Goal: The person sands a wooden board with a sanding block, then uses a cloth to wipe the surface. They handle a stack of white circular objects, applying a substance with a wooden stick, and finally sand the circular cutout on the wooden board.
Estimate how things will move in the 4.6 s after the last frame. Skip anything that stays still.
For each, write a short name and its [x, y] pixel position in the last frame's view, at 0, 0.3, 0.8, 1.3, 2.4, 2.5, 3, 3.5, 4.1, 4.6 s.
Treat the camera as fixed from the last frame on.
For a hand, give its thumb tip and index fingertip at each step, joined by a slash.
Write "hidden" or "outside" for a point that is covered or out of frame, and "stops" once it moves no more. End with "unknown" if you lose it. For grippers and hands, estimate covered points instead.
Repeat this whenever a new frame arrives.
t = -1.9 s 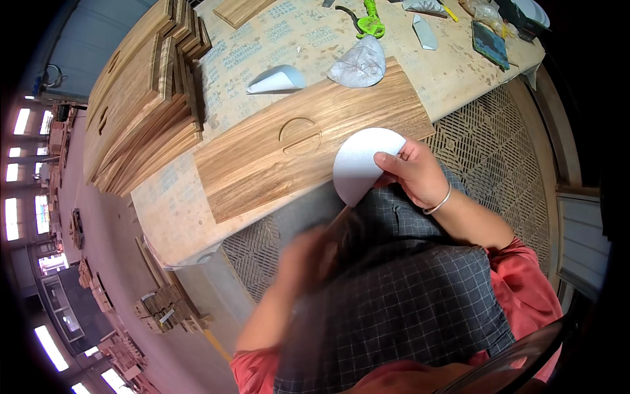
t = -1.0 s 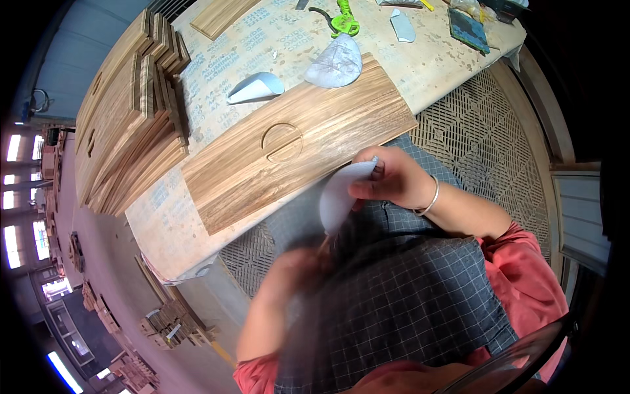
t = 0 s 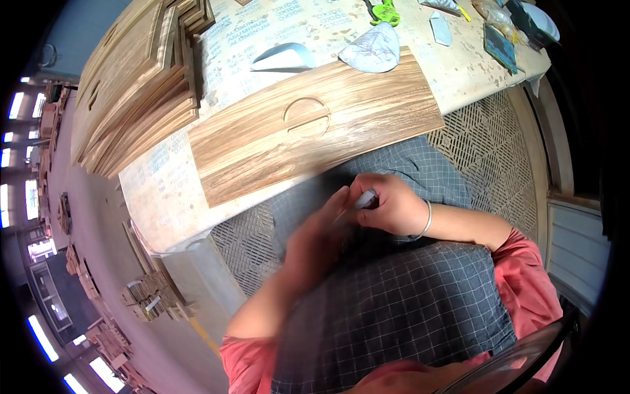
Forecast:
wooden board with circular cutout: [311, 122] [311, 122] [308, 124] [314, 138] [314, 140] [315, 138] [313, 136] [317, 135] stops
white semicircular sandpaper sheet: [360, 202] [362, 199] [310, 134] [313, 143] [312, 143] [312, 144] [284, 153] [317, 138] [298, 148] [280, 164]
thin wooden stick: [291, 260] [263, 273] [199, 185] [231, 199] [229, 200] [226, 203] [206, 208] [237, 198] [227, 207] [205, 252]
left hand: [341, 230]/[344, 193] [337, 228]/[355, 207] [289, 157]/[288, 139] [304, 163]/[321, 141] [296, 167]/[316, 137] [297, 166]/[318, 137] [284, 173]/[294, 145] [309, 161]/[317, 140] [293, 167]/[308, 141] [266, 195]/[279, 163]
right hand: [353, 215]/[351, 202] [354, 211]/[344, 175] [319, 82]/[311, 72] [325, 90]/[312, 82] [320, 92]/[312, 85] [320, 90]/[312, 84] [322, 90]/[311, 81] [327, 89]/[317, 83] [332, 102]/[322, 88] [314, 129]/[323, 123]

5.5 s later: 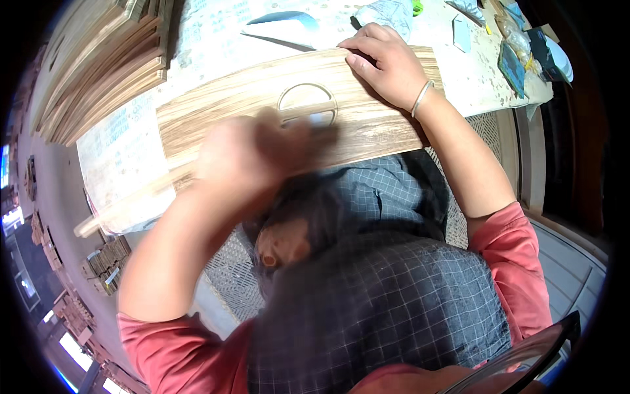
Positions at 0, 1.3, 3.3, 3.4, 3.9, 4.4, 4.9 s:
white semicircular sandpaper sheet: [313, 120] [323, 119] [336, 119] [335, 116] [307, 132] [302, 133] [316, 128]
thin wooden stick: [172, 181] [185, 143] [224, 200] [221, 200] [168, 145] [152, 156] [200, 197]
left hand: [279, 147]/[287, 121] [298, 138]/[314, 125] [322, 139]/[338, 122] [318, 137]/[335, 121] [277, 143]/[297, 130] [283, 144]/[295, 132] [292, 155]/[317, 130]
right hand: [351, 57]/[347, 46] [353, 56]/[350, 49] [365, 50]/[362, 47] [364, 50]/[362, 46] [351, 46]/[347, 47] [348, 47]/[344, 50] [345, 48]/[342, 47]

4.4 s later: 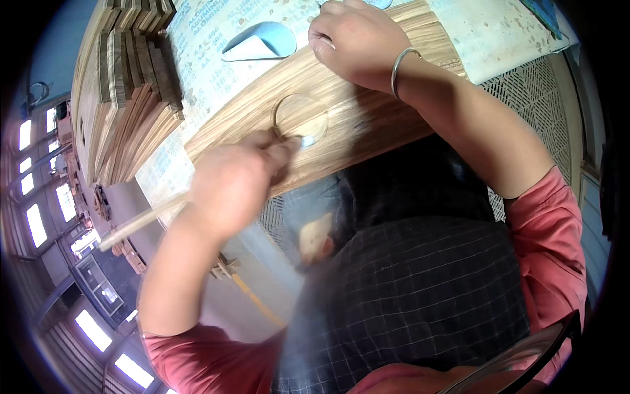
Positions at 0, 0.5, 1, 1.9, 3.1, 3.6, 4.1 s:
white semicircular sandpaper sheet: [301, 143] [317, 131] [309, 139] [304, 152] [313, 133] [310, 134] [306, 139]
thin wooden stick: [177, 202] [220, 221] [177, 245] hidden [207, 230] [194, 247] [160, 205]
left hand: [283, 159]/[294, 144] [299, 164]/[316, 135] [294, 156]/[308, 137] [300, 166]/[307, 139] [308, 145]/[310, 131] [301, 147]/[291, 136] [298, 146]/[295, 142]

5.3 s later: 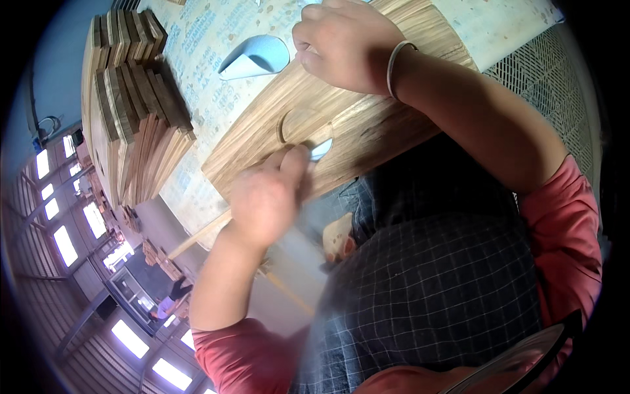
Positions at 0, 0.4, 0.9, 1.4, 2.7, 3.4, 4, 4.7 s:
wooden board with circular cutout: [318, 122] [314, 125] [291, 142] [328, 122] [357, 121] [356, 101] stops
white semicircular sandpaper sheet: [317, 152] [271, 150] [283, 153] [294, 95] [404, 206] [403, 198] [385, 204] [419, 183]
thin wooden stick: [215, 225] [251, 228] [307, 231] hidden hidden hidden [502, 192] hidden
curled light blue sandpaper: [255, 58] [255, 58] [255, 58] [255, 58] [255, 58] [259, 41] outside outside
left hand: [302, 163]/[299, 150] [276, 168]/[272, 153] [283, 195]/[273, 179] [255, 148]/[231, 136] [252, 153]/[235, 144] [254, 55]/[240, 47] [328, 10]/outside outside
right hand: [309, 48]/[312, 42] [298, 61]/[299, 53] [276, 144]/[270, 164] [304, 87]/[324, 71] [394, 203]/[392, 186] [405, 196]/[404, 190] [393, 204]/[394, 200] [431, 181]/[430, 179]

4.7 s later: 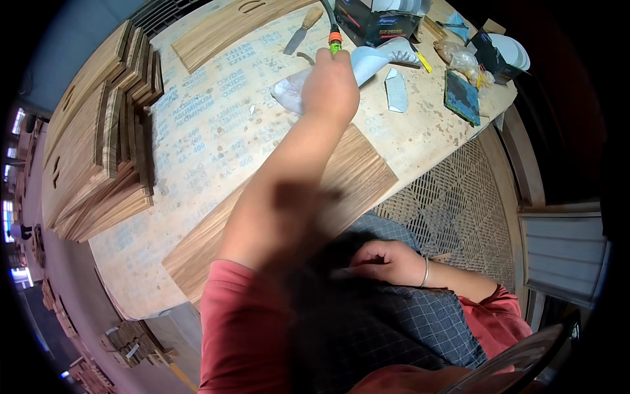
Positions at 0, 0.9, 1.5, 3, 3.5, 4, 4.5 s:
wooden board with circular cutout: [293, 209] [285, 212] [288, 213] [291, 215] [291, 211] [281, 213] [283, 218]
white semicircular sandpaper sheet: [346, 272] [396, 109] [349, 102] [285, 235] [297, 251] [270, 285] [271, 240]
thin wooden stick: hidden hidden hidden [330, 137] [388, 214] [355, 194] [317, 172]
worn grey sandpaper piece: [291, 92] [273, 87] stops
green air blow gun: [336, 47] [315, 65] stops
left hand: [349, 73]/[344, 61] [221, 216]/[216, 201] [223, 214]/[217, 200] [227, 215]/[213, 201] [227, 214]/[215, 201] [223, 204]/[218, 195] [223, 202]/[219, 198]
right hand: [356, 270]/[355, 269] [394, 105]/[396, 114] [340, 90]/[348, 101] [296, 229]/[294, 216] [298, 250]/[294, 233] [259, 281]/[248, 251] [281, 232]/[270, 220]

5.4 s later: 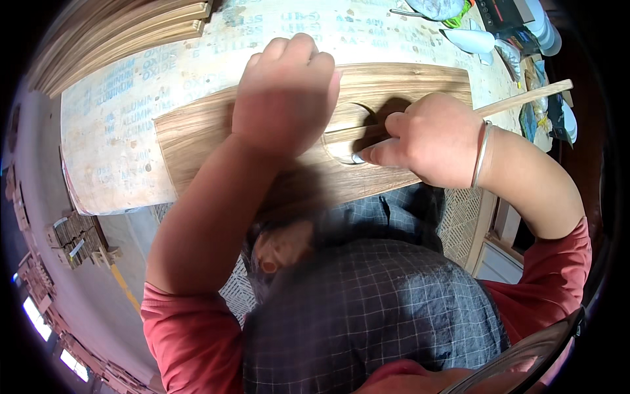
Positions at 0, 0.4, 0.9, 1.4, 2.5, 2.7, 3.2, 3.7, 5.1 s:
white semicircular sandpaper sheet: [362, 157] [362, 150] [369, 142] [351, 146] [354, 151] [377, 146] [364, 148] [373, 142] [384, 150]
thin wooden stick: [490, 109] [473, 172] [488, 177] [472, 186] [474, 162] [485, 165] [468, 181] [483, 180] [418, 234]
right hand: [405, 155]/[380, 151] [382, 167]/[355, 150] [398, 163]/[378, 143] [384, 165]/[368, 147] [371, 164]/[367, 153] [386, 164]/[377, 150] [380, 166]/[362, 148] [394, 163]/[378, 143] [397, 143]/[371, 152]

